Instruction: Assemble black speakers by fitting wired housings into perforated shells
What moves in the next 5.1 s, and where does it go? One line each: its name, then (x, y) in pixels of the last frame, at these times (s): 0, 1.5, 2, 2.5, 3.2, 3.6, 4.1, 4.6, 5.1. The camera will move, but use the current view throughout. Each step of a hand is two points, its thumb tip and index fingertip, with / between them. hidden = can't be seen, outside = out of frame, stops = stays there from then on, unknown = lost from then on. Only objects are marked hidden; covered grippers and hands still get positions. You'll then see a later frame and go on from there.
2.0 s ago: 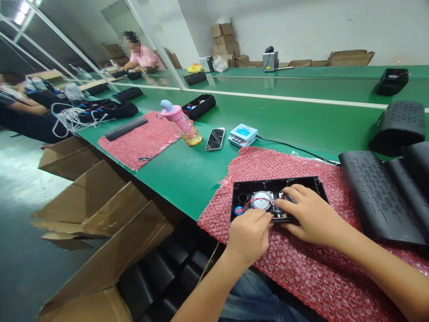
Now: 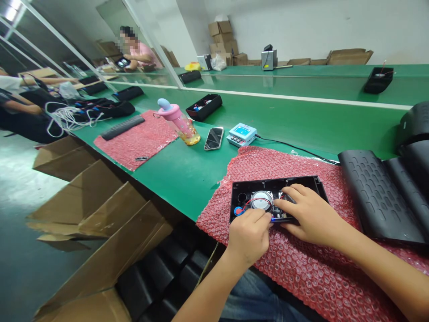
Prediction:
black wired speaker housing: (279, 199) (279, 209) (272, 208) (270, 210) (250, 217) hidden hidden hidden hidden
black perforated speaker shell: (378, 196) hidden hidden (379, 189) (279, 194) (266, 206) (264, 206) (268, 207) (274, 205)
left hand: (267, 220)/(272, 219) (273, 228)/(269, 205) (271, 227)/(266, 208) (266, 229)/(265, 225) (248, 225)/(224, 185) (251, 228)/(234, 189) (248, 230)/(235, 190) (246, 227)/(232, 192) (245, 224)/(228, 191)

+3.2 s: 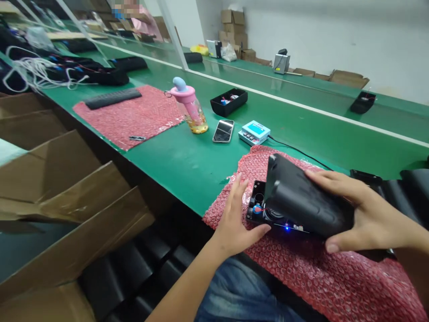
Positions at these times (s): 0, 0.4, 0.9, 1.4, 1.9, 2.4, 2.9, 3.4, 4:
black perforated speaker shell: (312, 199) (284, 208) (282, 208) (292, 210) (294, 208) (311, 212) (312, 215) (310, 203) (305, 195)
left hand: (266, 225)/(248, 182) (268, 229)/(249, 188) (267, 230)/(252, 188) (263, 227)/(248, 190) (262, 224)/(245, 189) (298, 233)/(300, 185) (292, 233)/(298, 188) (299, 215)/(296, 181) (300, 194)/(295, 181)
right hand: (324, 245)/(307, 176) (295, 233)/(276, 192) (295, 233)/(276, 193) (296, 211)/(284, 178) (306, 184)/(299, 180) (328, 164)/(330, 184) (339, 189)/(373, 213) (369, 167)/(379, 191) (322, 217)/(313, 208)

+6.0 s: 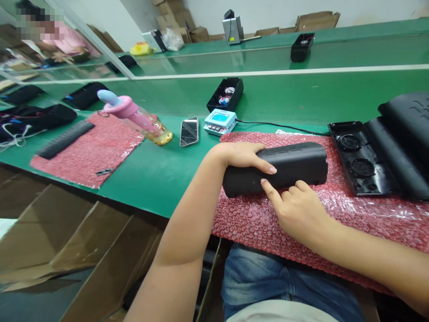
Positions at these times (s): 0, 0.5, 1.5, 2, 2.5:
right hand: (280, 199)/(263, 183) (280, 199)/(263, 182) (280, 199)/(264, 182) (281, 199)/(264, 182) (288, 195)/(271, 179)

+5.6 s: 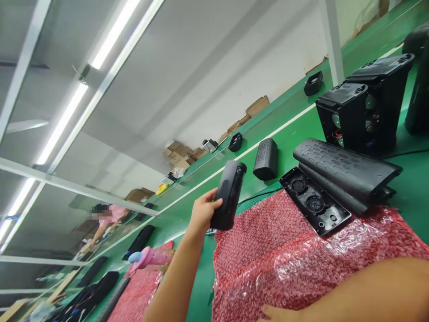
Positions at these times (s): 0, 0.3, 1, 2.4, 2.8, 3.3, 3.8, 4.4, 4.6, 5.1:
black wired speaker housing: (229, 195) (251, 238) (252, 245) (251, 241) (253, 241) (256, 240) (256, 243) stops
left hand: (226, 193)/(224, 187) (235, 262)/(242, 246) (272, 255)/(263, 253) (274, 247)/(259, 255) (256, 264)/(252, 250) (247, 267)/(244, 262) (249, 269)/(245, 267) (247, 270)/(246, 268) stops

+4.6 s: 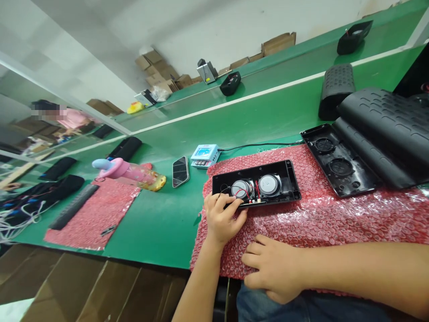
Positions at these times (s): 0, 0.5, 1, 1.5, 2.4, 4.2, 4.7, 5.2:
black wired speaker housing: (256, 185) (256, 186) (260, 187) (262, 186) (262, 187) (264, 189) (256, 192) (244, 216)
black perforated speaker shell: (337, 160) (337, 160) (337, 160) (337, 160) (337, 160) (328, 132) (300, 147) (253, 171)
left hand: (242, 206)/(242, 204) (242, 206)/(242, 204) (246, 207)/(247, 205) (247, 207)/(248, 205) (247, 207)/(248, 205) (247, 210)/(243, 210) (252, 216)/(240, 201) (227, 223)/(179, 174)
right hand: (262, 296)/(254, 283) (263, 295)/(254, 283) (263, 298)/(253, 283) (262, 296)/(254, 283) (262, 297)/(253, 283) (317, 125)/(322, 134) unknown

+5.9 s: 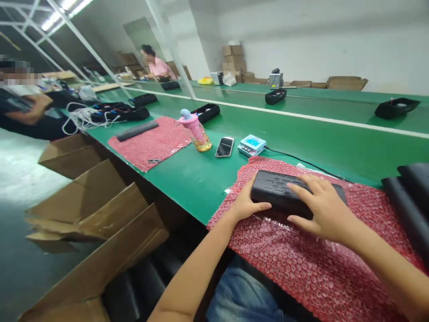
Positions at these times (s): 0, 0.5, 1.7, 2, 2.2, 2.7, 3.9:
black perforated speaker shell: (298, 194) (283, 194) (298, 196) (297, 189) (297, 191) (302, 193) (294, 178)
left hand: (271, 207)/(258, 171) (271, 206)/(258, 171) (287, 216)/(290, 170) (280, 203)/(295, 170) (281, 203)/(293, 172) (279, 208)/(290, 174) (283, 185)/(296, 166)
right hand: (291, 215)/(288, 190) (290, 208)/(284, 178) (294, 213)/(284, 179) (294, 198)/(284, 169) (303, 155)/(300, 161) (322, 161)/(338, 183) (317, 199)/(328, 167)

